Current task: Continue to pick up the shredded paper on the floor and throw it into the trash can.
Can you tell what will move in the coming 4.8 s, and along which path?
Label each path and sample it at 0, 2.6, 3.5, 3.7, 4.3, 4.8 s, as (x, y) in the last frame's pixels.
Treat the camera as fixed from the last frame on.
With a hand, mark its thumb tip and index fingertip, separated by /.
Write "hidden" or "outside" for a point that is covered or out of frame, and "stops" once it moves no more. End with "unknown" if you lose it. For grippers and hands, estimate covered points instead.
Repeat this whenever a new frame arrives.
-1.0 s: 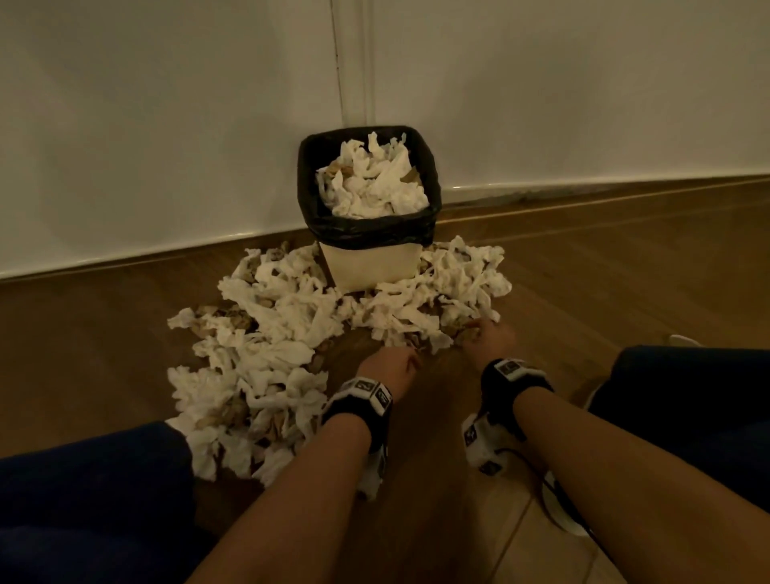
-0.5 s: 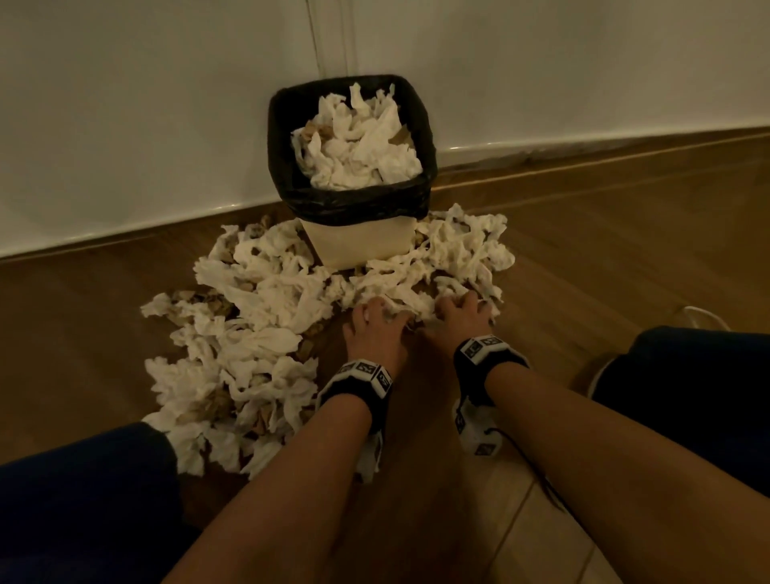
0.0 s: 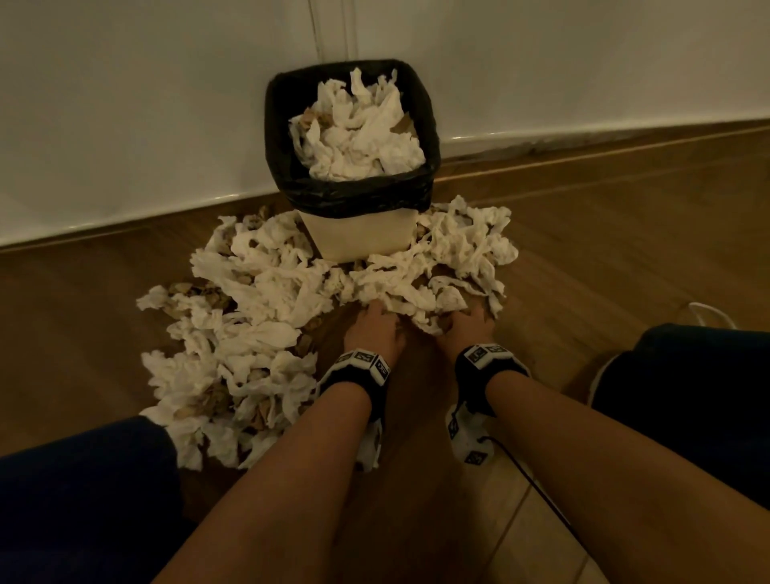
handful of shredded paper: (378, 301) (309, 129) (329, 121) (332, 126) hidden hidden
crumpled brown and white paper wad: (455, 306) (455, 138) (381, 114) (373, 110) stops
left hand: (402, 332)/(393, 322) (313, 136)/(333, 153) (355, 135)/(340, 124) (346, 153)/(338, 150) (389, 150)/(379, 172) (403, 305)/(399, 309)
right hand: (433, 326)/(443, 317) (462, 114)/(463, 121) (370, 171)/(371, 170) (378, 139)/(383, 162) (513, 171)/(496, 167) (469, 291)/(467, 283)

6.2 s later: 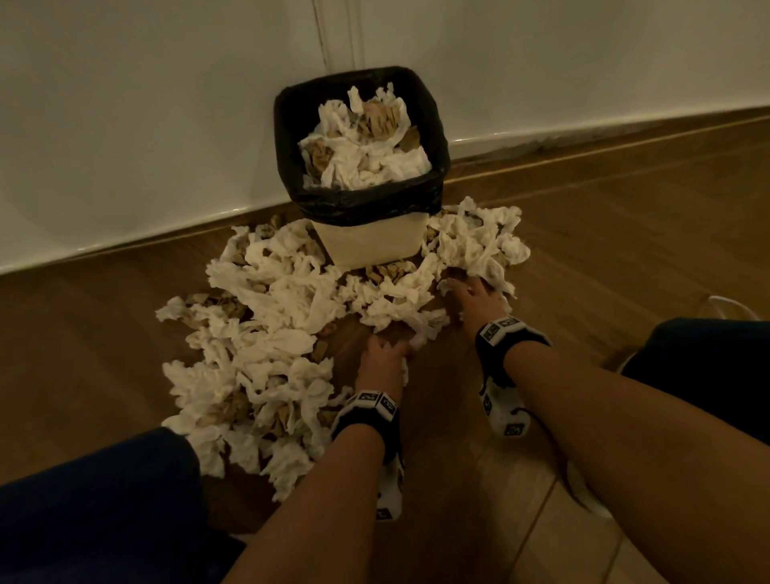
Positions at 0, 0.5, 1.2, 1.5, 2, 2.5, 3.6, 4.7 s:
handful of shredded paper: (401, 364) (408, 368) (364, 336) (370, 300) (346, 103) (326, 140) (326, 140) hidden
handful of shredded paper: (455, 287) (460, 305) (509, 310) (524, 272) (433, 95) (362, 129) (362, 129) hidden
handful of shredded paper: hidden hidden hidden hidden hidden (384, 317) (388, 315) (362, 341)
handful of shredded paper: hidden hidden (429, 323) (429, 323) (429, 323) (429, 323) (429, 323) (407, 343)
left hand: (399, 363)/(406, 349) (398, 349)/(395, 365) (360, 295)/(369, 342) (374, 256)/(378, 301) (329, 91)/(334, 90) (297, 108)/(277, 83) (400, 343)/(397, 330) (372, 333)/(375, 347)
right hand: (464, 315)/(447, 281) (464, 313)/(464, 321) (466, 300)/(481, 324) (503, 258)/(491, 257) (413, 114)/(413, 89) (473, 101)/(452, 96) (468, 275)/(459, 279) (413, 348)/(397, 323)

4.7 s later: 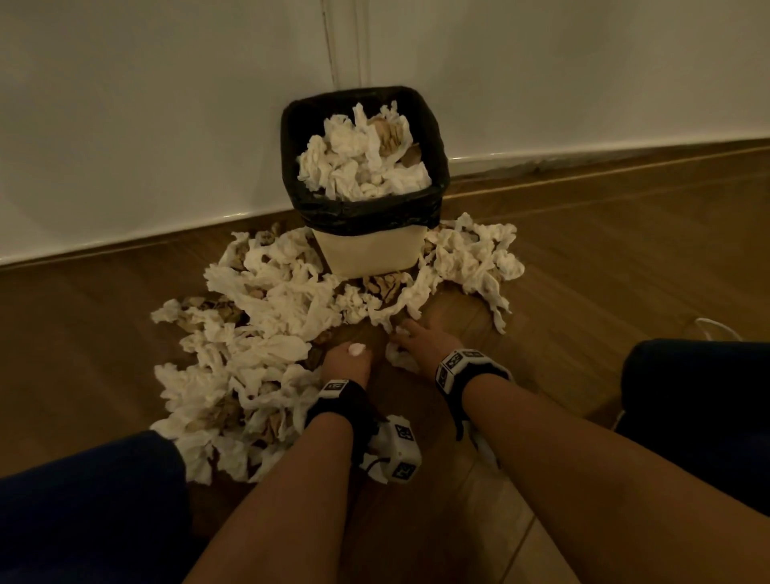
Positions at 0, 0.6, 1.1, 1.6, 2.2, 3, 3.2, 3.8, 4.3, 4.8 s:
handful of shredded paper: (356, 350) (354, 337) (361, 349) (349, 351) (376, 317) (338, 158) (346, 160) (346, 160) hidden hidden
handful of shredded paper: (401, 354) (440, 333) (460, 324) (463, 324) (467, 261) (435, 143) (386, 148) (386, 148) hidden hidden
handful of shredded paper: (353, 303) (353, 303) (353, 303) (353, 303) hidden hidden hidden hidden (350, 296) (339, 293)
left hand: (366, 343)/(368, 358) (359, 350)/(359, 353) (358, 345)/(338, 332) (343, 330)/(354, 346) (379, 298)/(385, 293) (307, 97)/(362, 124) (290, 87)/(307, 96) (391, 276)/(389, 293) (367, 333)/(367, 291) (362, 321)/(356, 303)
right hand: (406, 360)/(391, 334) (433, 331)/(427, 329) (450, 317)/(459, 332) (446, 298)/(460, 325) (462, 242)/(449, 266) (466, 60)/(425, 109) (494, 51)/(457, 75) (486, 265)/(473, 266) (403, 303)/(393, 293) (396, 295)/(387, 285)

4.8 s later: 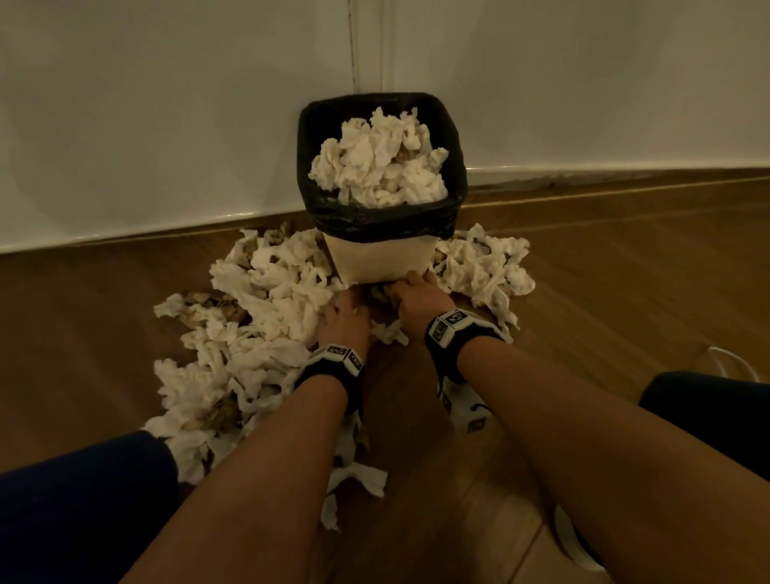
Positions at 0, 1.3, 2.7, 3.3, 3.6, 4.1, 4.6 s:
handful of shredded paper: (346, 297) (349, 318) hidden hidden (336, 130) (351, 147) (364, 158)
brown and white paper scraps: (391, 294) (393, 305) outside (466, 93) (442, 136) (408, 148) (407, 161)
left hand: (368, 327)/(363, 308) (357, 325)/(354, 321) outside (316, 67)/(332, 90) (320, 136)/(330, 118) (360, 167)/(357, 161) (366, 176)/(363, 176)
right hand: (405, 304)/(396, 293) (385, 312)/(390, 310) outside outside/(518, 26) (453, 115)/(449, 122) (403, 161)/(402, 145) (409, 158)/(410, 182)

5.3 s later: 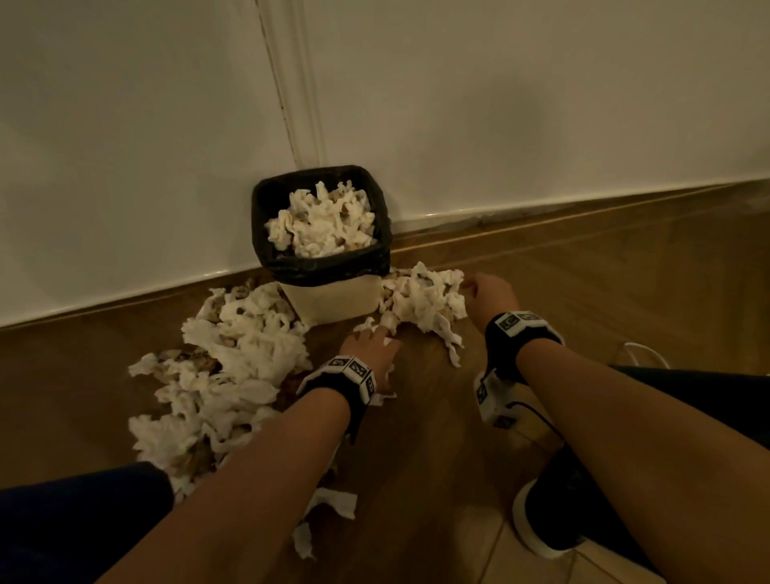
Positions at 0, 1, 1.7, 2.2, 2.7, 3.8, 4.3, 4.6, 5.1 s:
strip of white shredded paper: (385, 373) (364, 389) (329, 365) (340, 364) (323, 349) (299, 202) (307, 235) stops
handful of shredded paper: (395, 311) (391, 308) (399, 339) (408, 331) (428, 323) (382, 202) (359, 222) (352, 220) (352, 220)
left hand: (393, 386)/(397, 340) (362, 391)/(364, 382) (334, 365)/(345, 356) (342, 348)/(349, 344) (316, 336)/(329, 349) (303, 205)/(304, 189) (305, 234)/(315, 227) (294, 234)/(296, 214) (374, 272)/(381, 272)
right hand: (471, 288)/(462, 286) (385, 336)/(379, 321) (398, 348)/(400, 348) (405, 329)/(406, 343) (420, 316)/(423, 334) (378, 201)/(386, 195) (371, 252)/(360, 213) (376, 253)/(368, 208) (439, 268)/(442, 244)

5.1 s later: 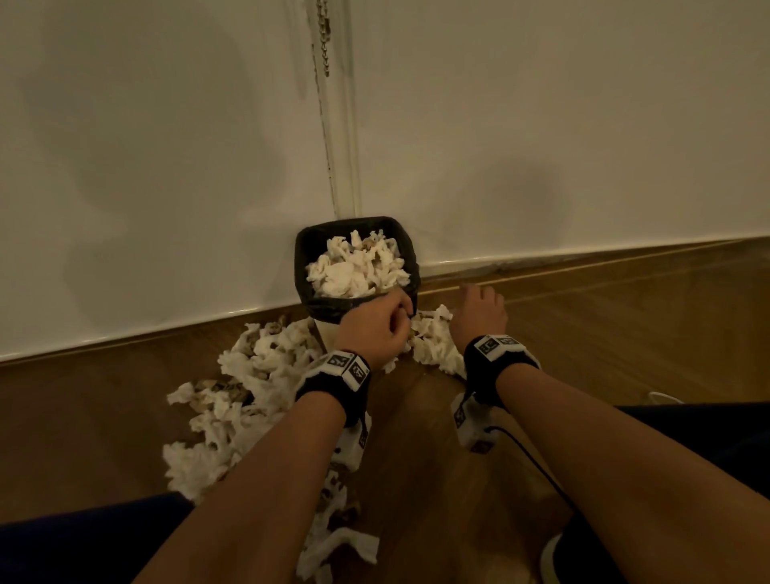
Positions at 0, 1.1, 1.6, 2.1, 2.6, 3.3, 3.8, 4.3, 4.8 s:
small white paper scrap: (390, 365) (396, 359) (414, 396) (423, 396) (409, 378) (383, 345) (337, 271) (336, 247) (338, 271)
strip of white shredded paper: (474, 382) (474, 382) (467, 364) (465, 404) (455, 404) (469, 359) (423, 258) (398, 249) (380, 264)
left hand: (404, 311)/(410, 311) (404, 381)/(407, 372) (398, 383)/(401, 384) (428, 414)/(426, 405) (389, 403)/(408, 394) (379, 361)/(387, 347) (323, 305)/(343, 277) (328, 256)/(336, 236) (344, 272)/(343, 269)
right hand: (462, 309)/(465, 287) (482, 374)/(485, 364) (470, 370)/(470, 347) (454, 384)/(456, 370) (475, 382)/(471, 378) (462, 333)/(466, 346) (447, 213)/(424, 231) (406, 256)/(392, 230) (384, 264)/(380, 260)

